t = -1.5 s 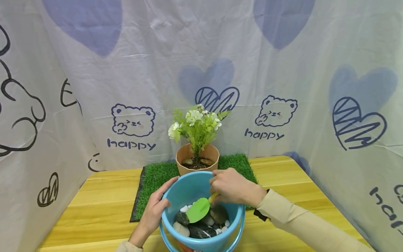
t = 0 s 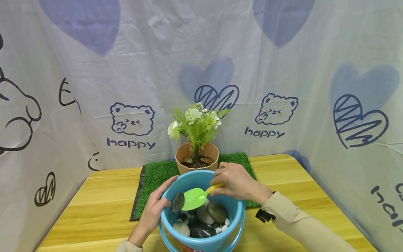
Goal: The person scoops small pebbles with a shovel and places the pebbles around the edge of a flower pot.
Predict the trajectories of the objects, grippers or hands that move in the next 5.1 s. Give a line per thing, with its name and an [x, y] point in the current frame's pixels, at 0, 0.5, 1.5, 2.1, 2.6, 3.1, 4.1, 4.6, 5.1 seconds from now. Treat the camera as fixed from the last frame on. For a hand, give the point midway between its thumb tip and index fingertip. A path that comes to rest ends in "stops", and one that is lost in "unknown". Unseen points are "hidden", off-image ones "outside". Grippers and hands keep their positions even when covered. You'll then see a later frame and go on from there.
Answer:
green leaf-shaped shovel with yellow handle: [196, 197] [199, 193] [200, 191] [204, 191] [204, 191] [204, 191] [209, 174] [212, 161] [209, 160]
small dark gray oval stone: [178, 202] [178, 197] [180, 193] [185, 192] [185, 192] [185, 191] [195, 174] [200, 160] [197, 160]
right hand: [209, 189] [211, 187] [212, 185] [217, 185] [218, 186] [218, 185] [222, 171] [223, 160] [217, 159]

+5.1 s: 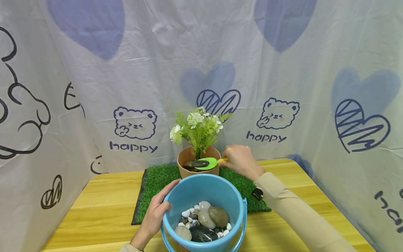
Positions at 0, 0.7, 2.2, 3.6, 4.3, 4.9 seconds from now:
green leaf-shaped shovel with yellow handle: [210, 163] [205, 165] [206, 163] [207, 177] [202, 187] [202, 199]
right hand: [218, 163] [215, 162] [218, 163] [221, 177] [219, 184] [219, 193]

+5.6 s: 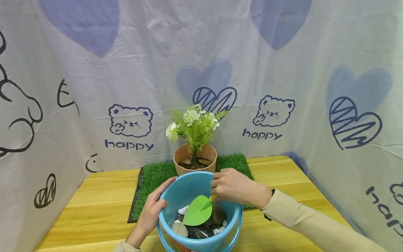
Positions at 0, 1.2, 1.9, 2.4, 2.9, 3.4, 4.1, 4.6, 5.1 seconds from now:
green leaf-shaped shovel with yellow handle: [199, 210] [198, 203] [204, 206] [208, 212] [209, 215] [206, 217] [197, 211] [203, 210] [205, 211]

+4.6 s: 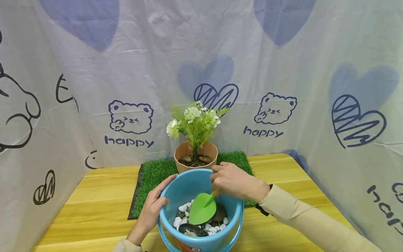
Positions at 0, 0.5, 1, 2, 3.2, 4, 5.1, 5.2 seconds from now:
green leaf-shaped shovel with yellow handle: [204, 208] [205, 209] [208, 213] [198, 209] [199, 201] [209, 194] [212, 189] [212, 189]
large black stone with white streaks: [193, 230] [193, 230] [193, 232] [186, 224] [182, 209] [193, 199] [198, 190] [198, 190]
right hand: [213, 191] [215, 193] [216, 195] [208, 196] [210, 190] [220, 184] [224, 183] [224, 183]

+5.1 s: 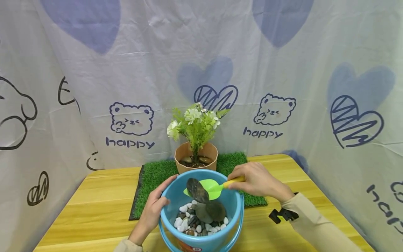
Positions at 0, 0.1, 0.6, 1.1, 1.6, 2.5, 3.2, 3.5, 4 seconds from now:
green leaf-shaped shovel with yellow handle: [212, 189] [212, 189] [212, 189] [212, 188] [213, 184] [219, 160] [213, 158] [211, 157] [205, 159]
large black stone with white streaks: [198, 190] [198, 191] [197, 190] [197, 189] [198, 185] [206, 157] [199, 156] [198, 157] [192, 164]
right hand: [224, 183] [224, 183] [224, 183] [224, 182] [225, 179] [227, 159] [221, 160] [220, 158] [214, 156]

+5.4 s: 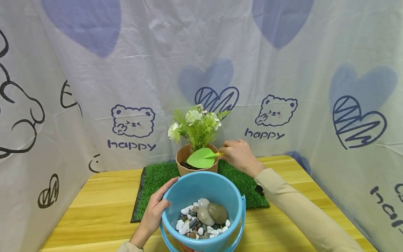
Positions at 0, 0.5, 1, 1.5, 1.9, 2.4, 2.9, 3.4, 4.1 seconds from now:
green leaf-shaped shovel with yellow handle: [204, 157] [206, 159] [206, 157] [205, 167] [202, 172] [202, 171] [202, 172] [204, 177] [207, 188]
right hand: [217, 155] [219, 159] [219, 161] [218, 172] [216, 175] [216, 176] [217, 178] [219, 180] [224, 195]

